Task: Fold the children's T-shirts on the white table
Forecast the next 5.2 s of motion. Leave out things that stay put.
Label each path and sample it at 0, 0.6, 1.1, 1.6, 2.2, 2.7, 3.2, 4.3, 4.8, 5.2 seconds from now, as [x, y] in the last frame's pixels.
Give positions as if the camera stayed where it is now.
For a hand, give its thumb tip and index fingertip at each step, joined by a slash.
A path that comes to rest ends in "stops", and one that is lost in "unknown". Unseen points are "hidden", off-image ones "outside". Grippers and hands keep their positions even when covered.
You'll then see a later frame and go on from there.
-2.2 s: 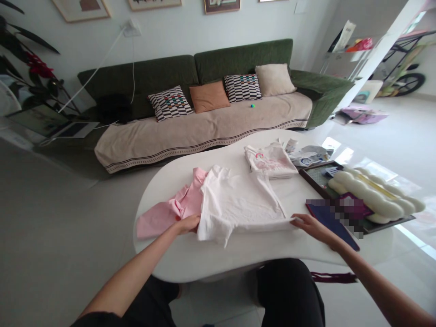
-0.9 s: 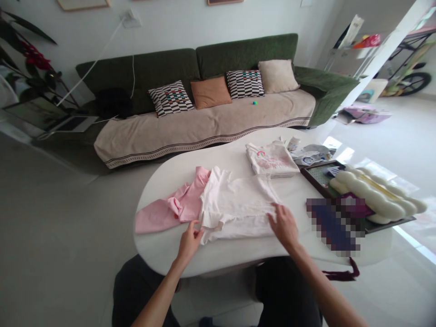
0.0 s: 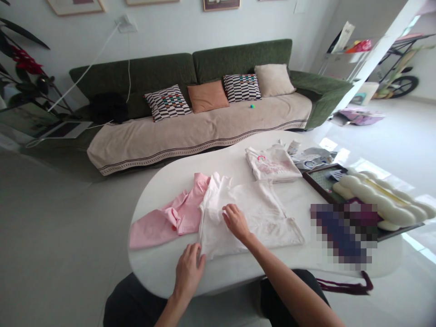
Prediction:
white T-shirt with cartoon print: [248, 214] [242, 210] [243, 212] [244, 222] [244, 222] [244, 222] [244, 222] [244, 217] [249, 218] [250, 224]
smartphone with purple case and strap: [339, 233] [337, 226] [345, 234] [360, 278] [384, 325] [375, 317] [342, 251] [334, 226] stops
left hand: [203, 254]/[204, 250] [221, 237]/[225, 223] [230, 240]/[226, 222] [338, 302]/[343, 287] outside outside/[386, 313] [343, 276]/[347, 267] [218, 178]/[213, 176] [213, 206]/[221, 200] [212, 236]/[225, 231]
right hand: [225, 216]/[222, 211] [332, 235]/[348, 228] [346, 247]/[359, 240] unknown

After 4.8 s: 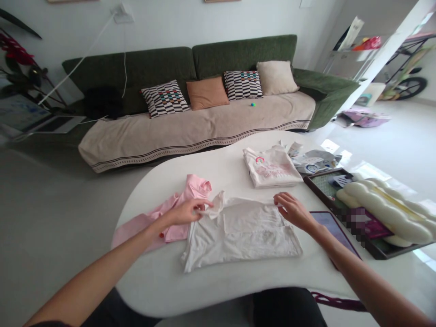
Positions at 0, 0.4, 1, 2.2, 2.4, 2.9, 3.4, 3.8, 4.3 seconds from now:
white T-shirt with cartoon print: [241, 231] [243, 236] [243, 235] [256, 242] [254, 242] [240, 241] [239, 244] [236, 240] [224, 277]
left hand: [202, 214]/[212, 208] [201, 247]/[215, 242] [228, 237]/[225, 213] [238, 270]/[240, 238] [239, 271]/[241, 240] [205, 216]/[220, 220] [222, 212]/[222, 211] [216, 211]/[218, 207] [198, 247]/[205, 242]
right hand: [281, 206]/[273, 205] [287, 218]/[270, 210] [266, 229]/[265, 212] [298, 230]/[303, 234] [301, 230]/[302, 231] [228, 236]/[226, 231] [219, 275]/[217, 267] [208, 292]/[214, 253] [240, 319]/[223, 301]

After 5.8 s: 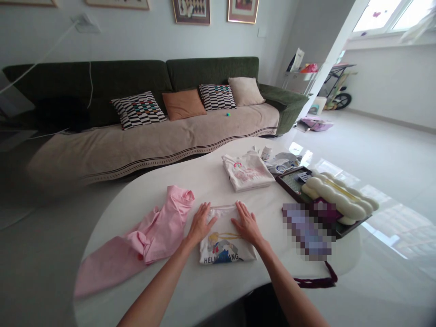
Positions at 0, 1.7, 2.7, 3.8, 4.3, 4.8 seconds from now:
white T-shirt with cartoon print: [225, 236] [250, 168] stops
pink T-shirt with colorful letters: [144, 239] [144, 239] [149, 238] [221, 238] [217, 202] [209, 232]
left hand: [215, 220]/[210, 206] [246, 180]/[236, 174] [173, 244]/[176, 244] outside/[157, 316] outside [140, 301]/[139, 305]
right hand: [236, 220]/[238, 205] [265, 171]/[265, 165] [189, 234]/[190, 231] [277, 219]/[281, 224] unknown

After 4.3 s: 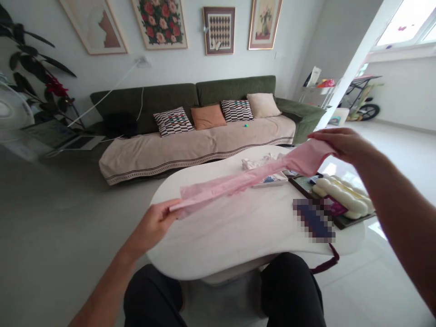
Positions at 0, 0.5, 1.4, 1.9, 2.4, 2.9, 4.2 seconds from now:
pink T-shirt with colorful letters: [244, 180] [229, 203] [231, 216] [230, 216] [218, 209] [219, 222] [222, 222]
left hand: [186, 209]/[190, 205] [197, 231]/[195, 235] unknown

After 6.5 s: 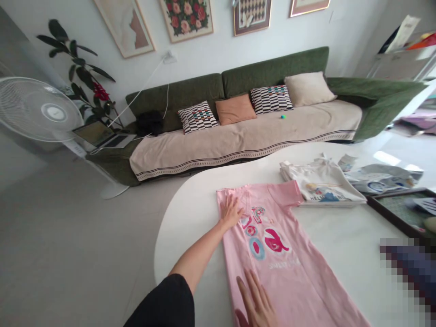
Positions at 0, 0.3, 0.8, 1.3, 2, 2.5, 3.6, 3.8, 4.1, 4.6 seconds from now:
pink T-shirt with colorful letters: [276, 253] [269, 250] [267, 252] [272, 252] [272, 251] [269, 253] [254, 254] [254, 252] [255, 248] [256, 259]
left hand: [244, 210]/[241, 198] [244, 207]/[241, 196] [257, 215]/[254, 203] [299, 194]/[292, 188] [298, 193]/[293, 197] [273, 180]/[275, 182] [246, 192]/[245, 183] [268, 197]/[264, 186] [273, 198]/[267, 186] [265, 229]/[261, 212]
right hand: [246, 310]/[240, 286] [232, 306]/[226, 278] [329, 299]/[333, 278] [347, 311]/[348, 312] [341, 309]/[344, 319] [336, 322]/[329, 315] [294, 326]/[281, 298] [281, 283]/[274, 259] [273, 302]/[273, 269] outside/[288, 302]

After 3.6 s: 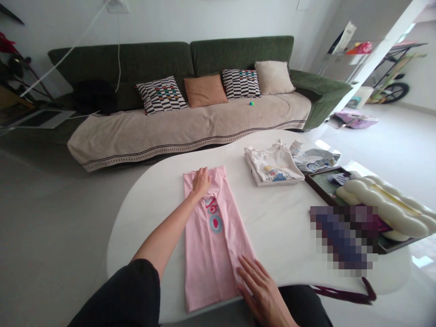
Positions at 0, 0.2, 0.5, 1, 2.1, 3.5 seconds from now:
pink T-shirt with colorful letters: [214, 234] [215, 232] [216, 228] [216, 238] [219, 284] [217, 217]
left hand: [210, 177]/[210, 168] [231, 180]/[228, 171] [235, 181]/[231, 170] [225, 210]/[223, 195] outside [191, 197]/[187, 196]
right hand: [242, 286]/[233, 267] [235, 254]/[231, 235] [229, 271]/[230, 244] [251, 311]/[239, 269] outside [230, 190]/[235, 189]

